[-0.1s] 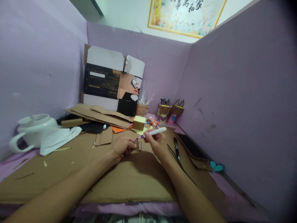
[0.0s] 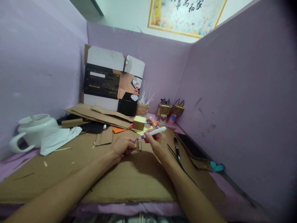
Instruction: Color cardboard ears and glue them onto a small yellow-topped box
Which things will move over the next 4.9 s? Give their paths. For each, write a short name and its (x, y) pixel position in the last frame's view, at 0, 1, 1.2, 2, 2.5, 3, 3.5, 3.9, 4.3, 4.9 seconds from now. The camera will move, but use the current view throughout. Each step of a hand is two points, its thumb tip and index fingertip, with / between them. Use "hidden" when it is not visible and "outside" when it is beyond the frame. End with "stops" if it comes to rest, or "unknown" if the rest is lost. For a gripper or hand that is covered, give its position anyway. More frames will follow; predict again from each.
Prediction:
white marker with purple band: (154, 133) (153, 133) (154, 133) (151, 135) (152, 134) (152, 135) (150, 136) stops
right hand: (145, 132)/(144, 135) (145, 135)/(144, 138) (145, 133)/(145, 135) (143, 138)/(143, 141) (145, 135)/(144, 138) (144, 138)/(143, 141) (143, 139)/(143, 142) stops

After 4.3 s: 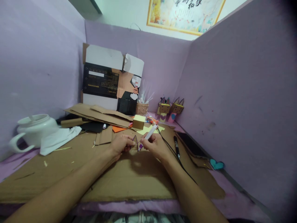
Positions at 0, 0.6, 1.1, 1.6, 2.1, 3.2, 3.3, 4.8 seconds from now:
white marker with purple band: (148, 136) (149, 136) (150, 136) (152, 133) (154, 132) (151, 134) stops
right hand: (142, 140)/(141, 144) (142, 139)/(143, 142) (142, 139)/(143, 142) (145, 136)/(144, 138) (145, 132)/(145, 133) (143, 137)/(143, 139) (143, 138)/(143, 140) (144, 135)/(143, 138)

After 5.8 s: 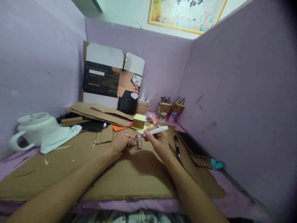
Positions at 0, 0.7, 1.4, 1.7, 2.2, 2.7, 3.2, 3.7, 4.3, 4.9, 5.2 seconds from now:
white marker with purple band: (154, 131) (153, 133) (144, 138) (146, 133) stops
triangular cardboard ear: (136, 142) (131, 137) (129, 137) (129, 136) (132, 136) (126, 132) (130, 134) (133, 137) stops
triangular cardboard ear: (140, 145) (140, 145) (140, 145) (141, 141) (137, 146) (136, 143) (139, 138) (138, 139) (140, 136) (136, 137) (136, 138)
left hand: (136, 143)/(137, 143) (133, 138)/(130, 138) (129, 137)/(127, 137) (130, 137)/(127, 138) (133, 136)/(129, 137) (127, 132)/(124, 132) (132, 134)/(128, 136) (135, 138)/(133, 138) (135, 135)/(133, 139) stops
right hand: (145, 131)/(145, 133) (147, 131)/(146, 126) (143, 135)/(144, 132) (135, 144)/(143, 141) (140, 138)/(137, 140) (137, 140)/(138, 139) (137, 138)/(138, 140) (135, 137)/(134, 137) (138, 137)/(140, 134) (136, 136)/(136, 139) (136, 138)/(136, 140)

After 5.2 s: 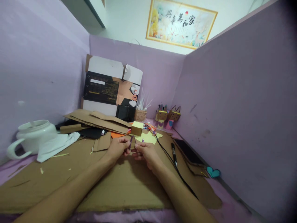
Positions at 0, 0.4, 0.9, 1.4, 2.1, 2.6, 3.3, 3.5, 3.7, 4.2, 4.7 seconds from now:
triangular cardboard ear: (132, 145) (132, 144) (134, 144) (135, 144) (135, 145) (136, 145) (144, 139) (141, 142) (139, 143) (130, 135) (124, 141)
triangular cardboard ear: (134, 146) (133, 145) (135, 145) (136, 145) (135, 146) (136, 145) (143, 140) (141, 142) (139, 143) (131, 136) (125, 142)
left hand: (132, 143)/(130, 146) (134, 145)/(132, 146) (134, 149)/(131, 151) (136, 148)/(132, 153) (133, 149)/(132, 153) (132, 147)/(131, 149) (78, 121)/(78, 121) (122, 130)/(121, 132) (136, 140)/(134, 144) (127, 137)/(127, 140) (122, 142)/(121, 145)
right hand: (134, 145)/(134, 148) (134, 145)/(134, 148) (136, 143)/(136, 145) (136, 143)/(137, 146) (134, 144)/(136, 144) (136, 143)/(139, 144) (143, 138)/(146, 139) (140, 140)/(142, 141) (139, 141)/(141, 143) (149, 133)/(147, 135) (139, 149)/(143, 151)

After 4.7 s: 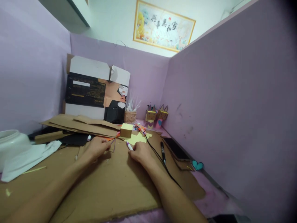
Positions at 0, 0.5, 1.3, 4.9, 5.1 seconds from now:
white marker with purple band: (130, 147) (133, 142) (123, 153) stops
triangular cardboard ear: (112, 146) (115, 145) (118, 146) hidden hidden
triangular cardboard ear: (113, 146) (116, 146) (119, 146) hidden hidden
white marker with pink band: hidden hidden hidden (131, 116) (124, 134)
white cap of pink marker: hidden hidden hidden (125, 120) (118, 140)
left hand: (110, 147)/(109, 150) (113, 147)/(112, 150) (118, 147)/(114, 150) unknown
right hand: (129, 152)/(133, 153) (133, 141)/(132, 143) (129, 146)/(128, 142) (137, 106)/(137, 110) (130, 125)/(129, 130)

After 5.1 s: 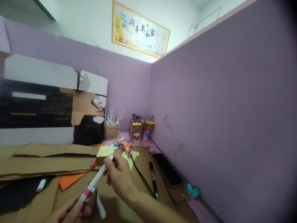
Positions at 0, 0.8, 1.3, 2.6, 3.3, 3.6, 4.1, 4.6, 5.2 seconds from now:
white marker with purple band: (99, 205) (99, 205) (99, 205) (98, 189) (87, 185) (83, 185) (90, 185) (88, 187) (105, 167)
white marker with pink band: (96, 180) (105, 201) (117, 195) (106, 187) (102, 191) (104, 191) (105, 192) (112, 193) (120, 167)
white cap of purple marker: (41, 185) (41, 185) (41, 185) hidden (55, 182) (57, 183) (69, 186) (70, 194) (95, 169)
white cap of pink marker: (81, 201) hidden hidden (55, 220) (55, 220) (55, 220) (55, 220) hidden hidden
right hand: (105, 160)/(105, 167) (119, 159)/(121, 179) (107, 168)/(114, 174) (101, 203)/(105, 202) (94, 197)/(91, 192) (94, 196)/(90, 192) (96, 195)/(90, 191) (101, 183)/(100, 197) (116, 167)/(114, 170)

